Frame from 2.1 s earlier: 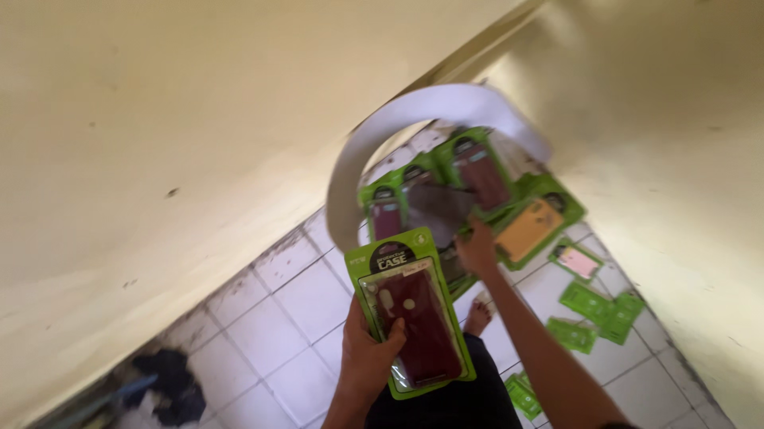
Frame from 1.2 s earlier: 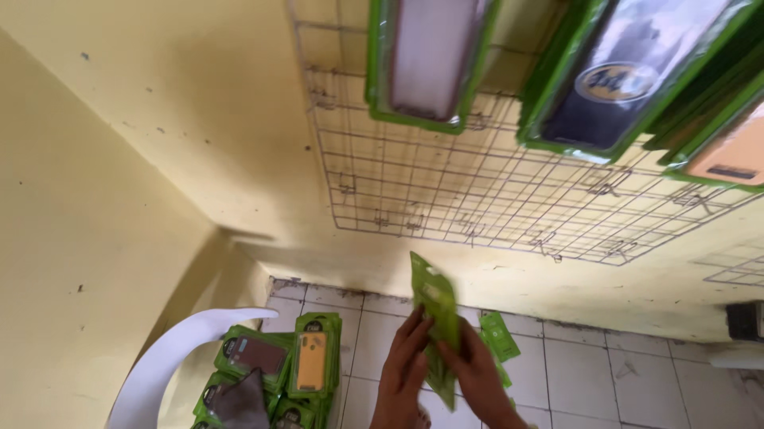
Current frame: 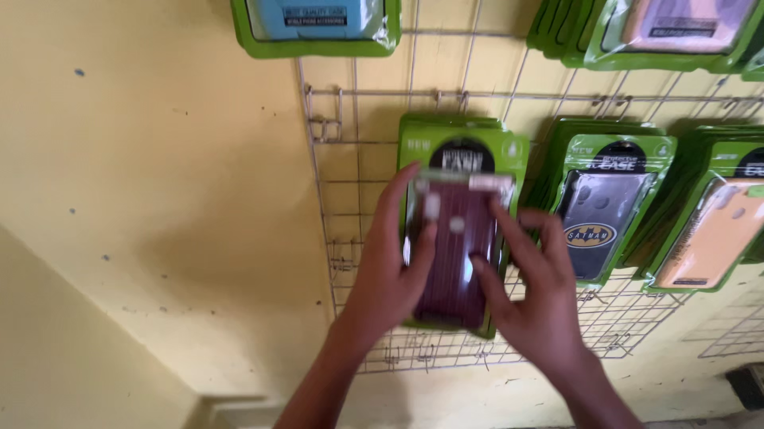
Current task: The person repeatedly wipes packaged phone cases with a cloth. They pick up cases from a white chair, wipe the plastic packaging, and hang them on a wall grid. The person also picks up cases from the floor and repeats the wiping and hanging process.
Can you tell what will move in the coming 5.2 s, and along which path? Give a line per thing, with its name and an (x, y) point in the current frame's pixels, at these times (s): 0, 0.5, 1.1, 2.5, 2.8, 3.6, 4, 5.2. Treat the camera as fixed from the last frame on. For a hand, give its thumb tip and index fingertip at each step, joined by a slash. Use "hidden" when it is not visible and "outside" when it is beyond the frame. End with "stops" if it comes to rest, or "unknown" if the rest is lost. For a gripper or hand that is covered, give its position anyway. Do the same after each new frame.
maroon phone case in green package, white sticker: (456, 238) (454, 223) (433, 227) stops
left hand: (432, 226)/(413, 167) (435, 239)/(429, 188) (330, 421)/(310, 388) outside outside outside outside outside
right hand: (477, 265)/(492, 204) (470, 271)/(487, 214) outside/(409, 400) outside outside outside outside outside

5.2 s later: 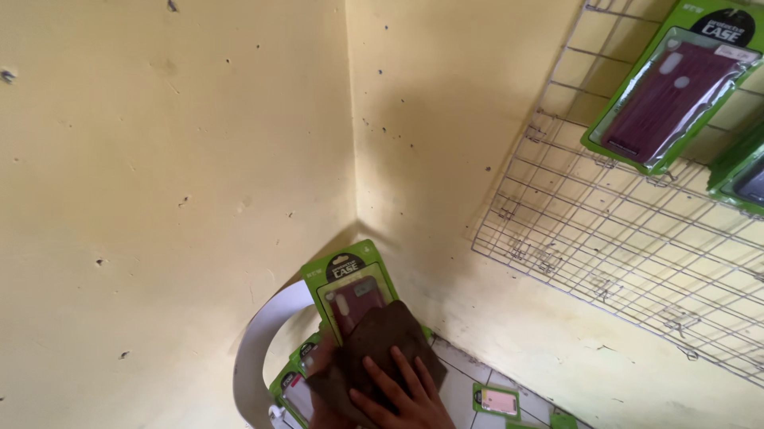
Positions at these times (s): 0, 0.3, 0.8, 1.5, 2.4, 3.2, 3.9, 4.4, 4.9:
maroon phone case in green package, blue sticker: (358, 310) (341, 323) (323, 370) (268, 423) (346, 392) (618, 73) (629, 38) (603, 54) hidden
dark brown cloth: (380, 357) (423, 350) (334, 337) (342, 419) hidden hidden hidden hidden (342, 349)
left hand: (335, 338)/(356, 320) (321, 321)/(331, 304) (306, 372)/(325, 343) outside/(255, 424) (336, 385)/(332, 381) (600, 87)/(609, 34) (613, 56)/(624, 8) (571, 94)/(567, 50) (378, 330)/(371, 319)
right hand: (372, 422)/(358, 394) (446, 347)/(434, 333) (333, 391)/(321, 351) (342, 398)/(346, 400) (397, 353)/(395, 352) (626, 102)/(650, 55) (659, 73)/(682, 24) (538, 195)/(539, 172) (425, 308)/(422, 299)

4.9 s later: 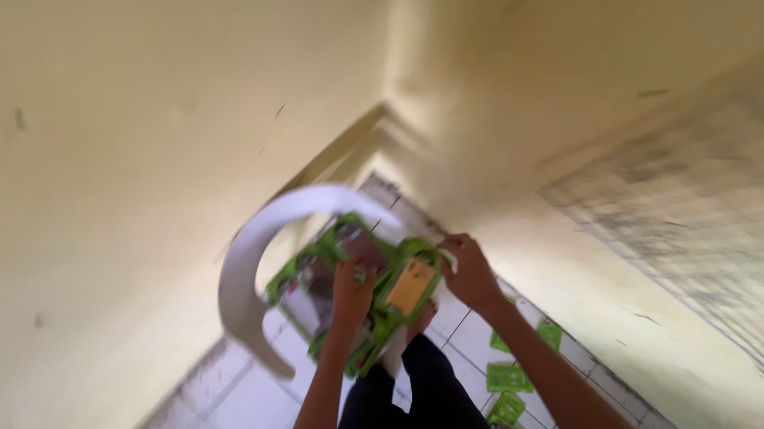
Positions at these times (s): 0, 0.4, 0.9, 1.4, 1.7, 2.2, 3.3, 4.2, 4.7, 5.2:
maroon phone case in green package: (320, 252) (320, 252) (320, 252) (342, 257) (336, 269) (374, 367) (436, 383) (393, 424) (369, 370) (356, 338)
dark brown cloth: (322, 286) (345, 262) (357, 273) (422, 287) (418, 304) (358, 371) outside outside outside outside
left hand: (373, 266)/(366, 249) (350, 299)/(336, 285) (333, 275)/(325, 271) (347, 269)/(324, 271) (335, 281)/(322, 271) (356, 376)/(386, 341) (390, 402)/(363, 345) outside (333, 370)/(364, 335) (304, 336)/(354, 323)
right hand: (443, 257)/(442, 242) (368, 287)/(369, 264) (376, 284)/(376, 273) (432, 307)/(436, 296) (439, 328)/(440, 297) (372, 387)/(354, 348) (520, 420)/(512, 372) (600, 408)/(571, 377) outside outside

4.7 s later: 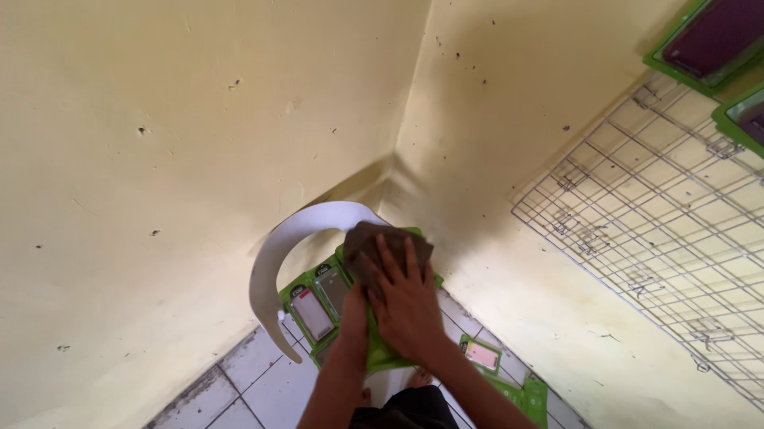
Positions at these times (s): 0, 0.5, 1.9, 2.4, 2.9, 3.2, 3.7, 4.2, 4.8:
maroon phone case in green package: (384, 304) (375, 287) (349, 362) (475, 290) (593, 170) (663, 63) (661, 55) (678, 63) (678, 63)
dark brown cloth: (384, 256) (373, 299) (365, 308) (377, 309) stops
left hand: (365, 274)/(385, 260) (342, 261)/(376, 260) (327, 332)/(347, 321) (526, 309)/(519, 251) (685, 135)/(740, 72) outside outside (674, 46)/outside (366, 294)/(351, 282)
right hand: (374, 291)/(369, 253) (367, 345)/(357, 300) (395, 299)/(392, 296) (525, 276)/(509, 274) (741, 142)/outside outside outside (750, 57)/outside (404, 277)/(406, 262)

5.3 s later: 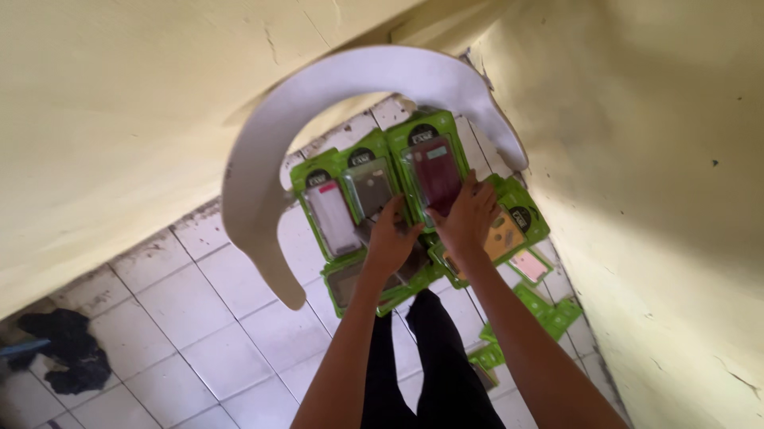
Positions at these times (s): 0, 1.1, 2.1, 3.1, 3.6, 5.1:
maroon phone case in green package, blue sticker: (432, 169) (312, 296) outside outside outside outside
dark brown cloth: (400, 244) (380, 240) outside hidden outside hidden
left hand: (422, 226)/(399, 194) (307, 297)/(306, 285) outside outside unknown
right hand: (430, 213)/(474, 173) (382, 273)/(394, 254) outside unknown

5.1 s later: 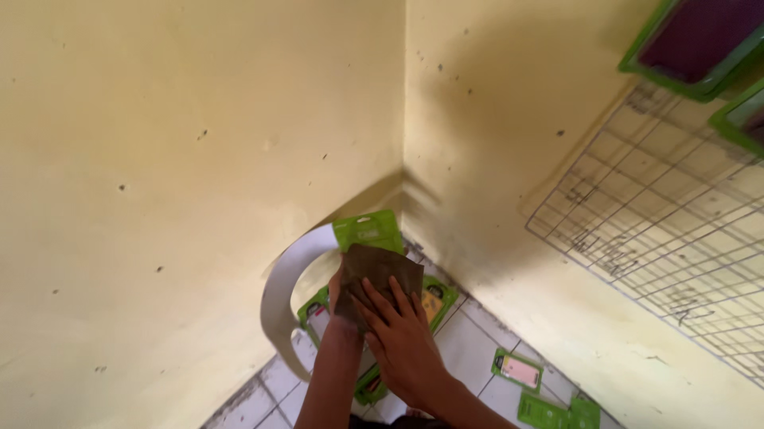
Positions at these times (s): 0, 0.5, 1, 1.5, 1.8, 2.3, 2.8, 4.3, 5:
maroon phone case in green package, blue sticker: (372, 274) (354, 284) (307, 329) (312, 329) (368, 291) (592, 152) (707, 23) hidden hidden
dark brown cloth: (377, 286) (411, 303) (367, 324) (352, 310) hidden hidden hidden (354, 311) (417, 327)
left hand: (342, 255)/(372, 244) (331, 286)/(335, 276) (296, 327)/(296, 327) (304, 323)/(303, 319) (363, 285)/(364, 275) (580, 154)/(590, 79) (692, 29)/outside (347, 336)/(337, 322) (373, 311)/(354, 305)
right hand: (369, 339)/(356, 299) (392, 307)/(396, 304) (369, 333)/(376, 334) (368, 307)/(369, 297) (410, 275)/(412, 265) (637, 149)/(676, 99) outside (365, 312)/(374, 299) (439, 328)/(439, 321)

